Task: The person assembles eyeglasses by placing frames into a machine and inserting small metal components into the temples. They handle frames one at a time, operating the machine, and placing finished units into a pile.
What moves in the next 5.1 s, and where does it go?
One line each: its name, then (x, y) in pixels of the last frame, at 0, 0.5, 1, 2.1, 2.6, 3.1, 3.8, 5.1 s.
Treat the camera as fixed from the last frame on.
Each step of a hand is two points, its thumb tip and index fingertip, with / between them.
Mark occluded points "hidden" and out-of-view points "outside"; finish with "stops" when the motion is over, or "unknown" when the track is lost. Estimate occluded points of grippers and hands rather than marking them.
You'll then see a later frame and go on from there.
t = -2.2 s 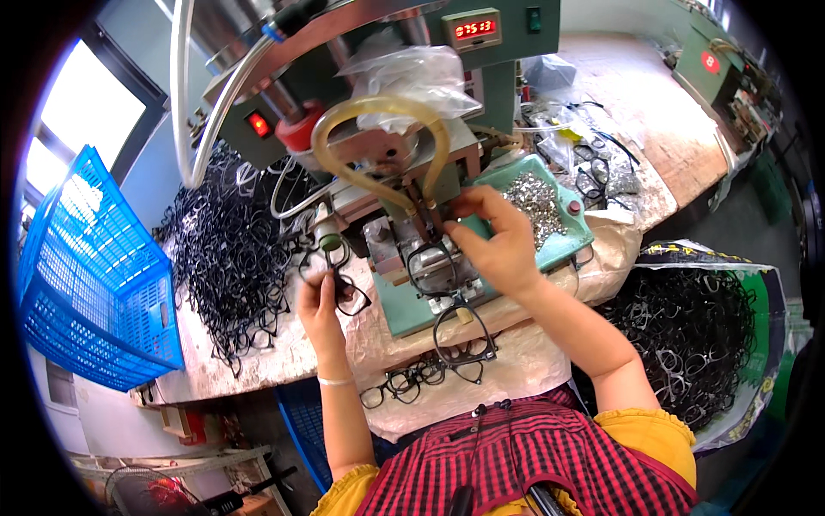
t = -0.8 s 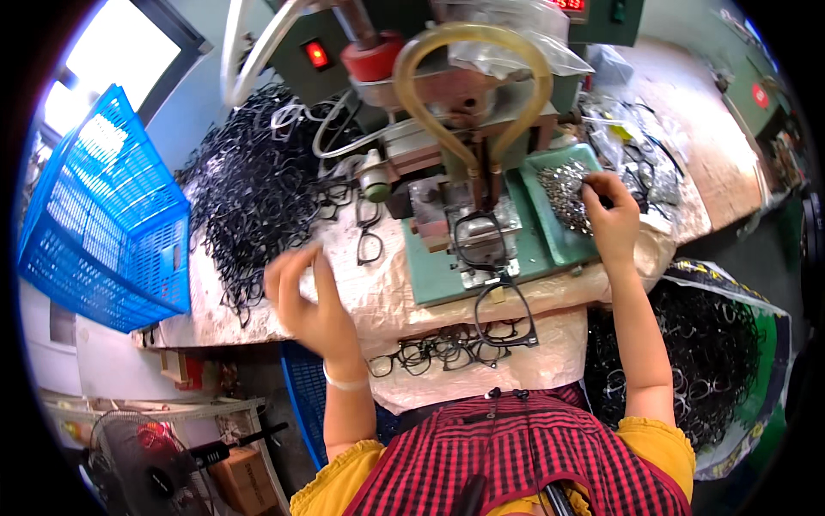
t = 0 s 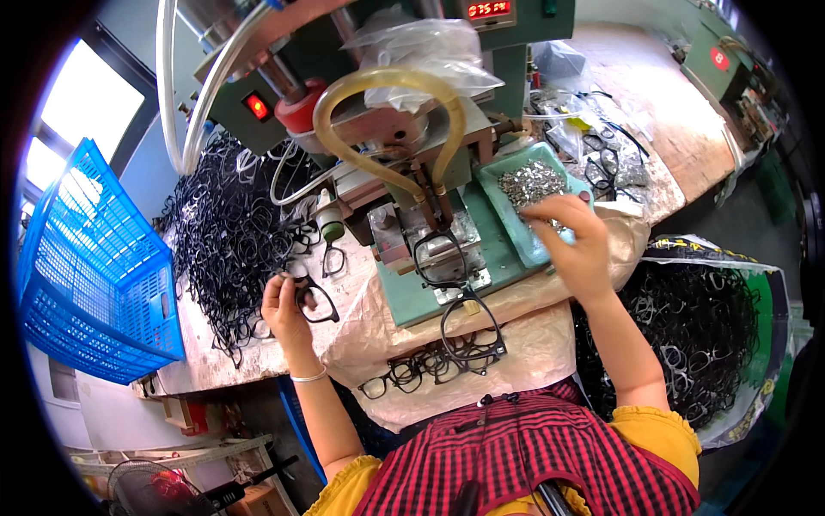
black eyeglass frame: (307, 292) (288, 275) (459, 293) (464, 298) (464, 298) (464, 298) hidden hidden
black eyeglass frame: hidden hidden hidden (271, 221) (309, 284) (298, 292) (462, 291) (461, 292)
left hand: (290, 280)/(292, 279) (281, 285)/(283, 268) (457, 301)/(464, 292) (287, 220)/(278, 224) (305, 268)/(303, 270) (304, 300)/(294, 292) (465, 305)/(468, 292) (312, 263)/(314, 263)
right hand: (538, 225)/(532, 209) (460, 218)/(468, 174) (527, 204)/(528, 189) (536, 197)/(536, 188) (488, 213)/(489, 192) (449, 225)/(459, 177) (523, 190)/(522, 178) (468, 212)/(474, 189)

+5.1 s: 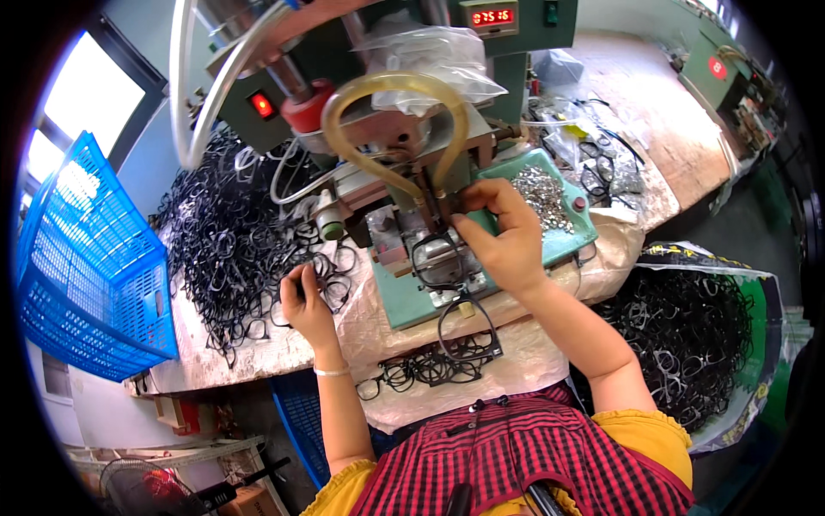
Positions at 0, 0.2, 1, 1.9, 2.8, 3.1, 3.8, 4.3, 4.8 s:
black eyeglass frame: (304, 284) (312, 276) (458, 299) (455, 310) (455, 310) hidden hidden hidden hidden
black eyeglass frame: hidden hidden hidden (296, 269) (273, 230) (286, 222) (454, 288) (473, 283) (473, 283)
left hand: (306, 269)/(308, 269) (291, 285)/(293, 272) (460, 308)/(465, 292) (307, 265)/(300, 268) (283, 252)/(279, 223) (294, 232)/(292, 215) (455, 303)/(464, 294) (251, 288)/(240, 278) (311, 250)/(307, 243)
right hand: (462, 219)/(467, 196) (448, 224)/(460, 187) (508, 210)/(509, 201) (540, 206)/(540, 197) (440, 225)/(456, 178) (444, 224)/(457, 176) (539, 191)/(543, 185) (557, 197)/(552, 192) (547, 205)/(547, 198)

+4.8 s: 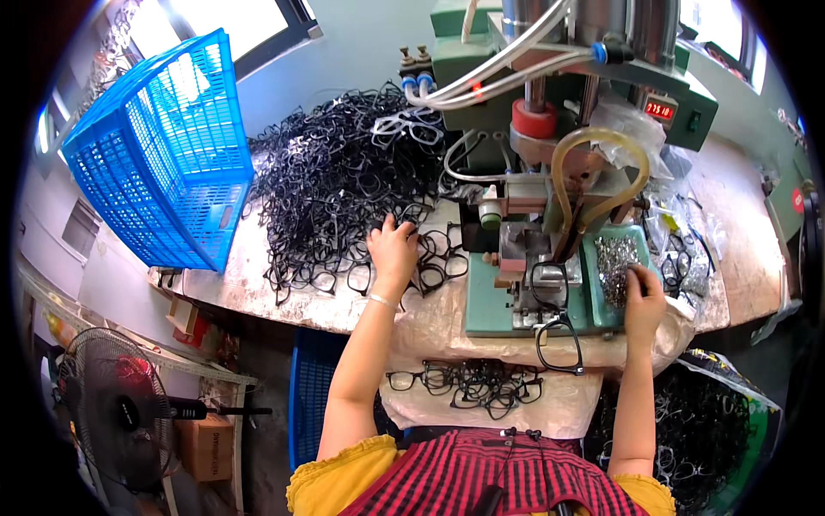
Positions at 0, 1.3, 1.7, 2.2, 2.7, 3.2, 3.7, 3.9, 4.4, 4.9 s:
black eyeglass frame: (402, 224) (496, 194) (548, 314) (554, 320) (556, 317) (556, 317) (556, 317) (556, 317) hidden hidden
black eyeglass frame: hidden hidden hidden hidden hidden (330, 240) (392, 223) (413, 231) (552, 317) (551, 319)
left hand: (408, 233)/(406, 225) (461, 218)/(467, 200) (537, 315)/(550, 306) (516, 321)/(535, 307) (306, 224)/(295, 216) (343, 242)/(335, 231) (400, 208)/(401, 212) (403, 219)/(416, 216) (539, 332)/(562, 321) (347, 309)/(348, 300)
right hand: (630, 276)/(632, 271) (557, 258)/(588, 214) (591, 265)/(600, 230) (621, 271)/(625, 261) (645, 277)/(648, 272) (627, 287)/(629, 278) (563, 256)/(583, 223) (560, 266)/(582, 225) (612, 263)/(615, 260) (630, 286)/(635, 280)

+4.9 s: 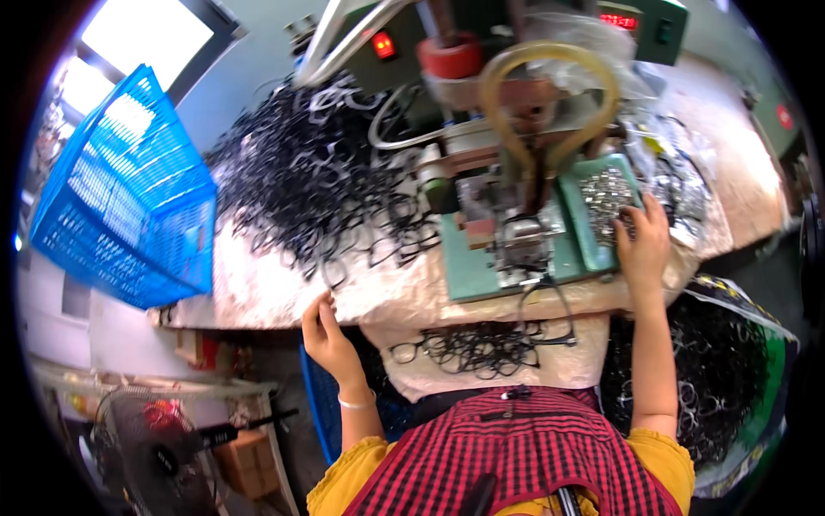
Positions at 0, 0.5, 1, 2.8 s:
black eyeglass frame: hidden (312, 240) (348, 228) (531, 274)
left hand: (329, 302)/(328, 293) (335, 259)/(336, 257) (351, 217)/(351, 221) (407, 234)/(396, 237)
right hand: (622, 219)/(627, 212) (623, 206)/(623, 197) (553, 200)/(559, 185) (600, 196)/(602, 187)

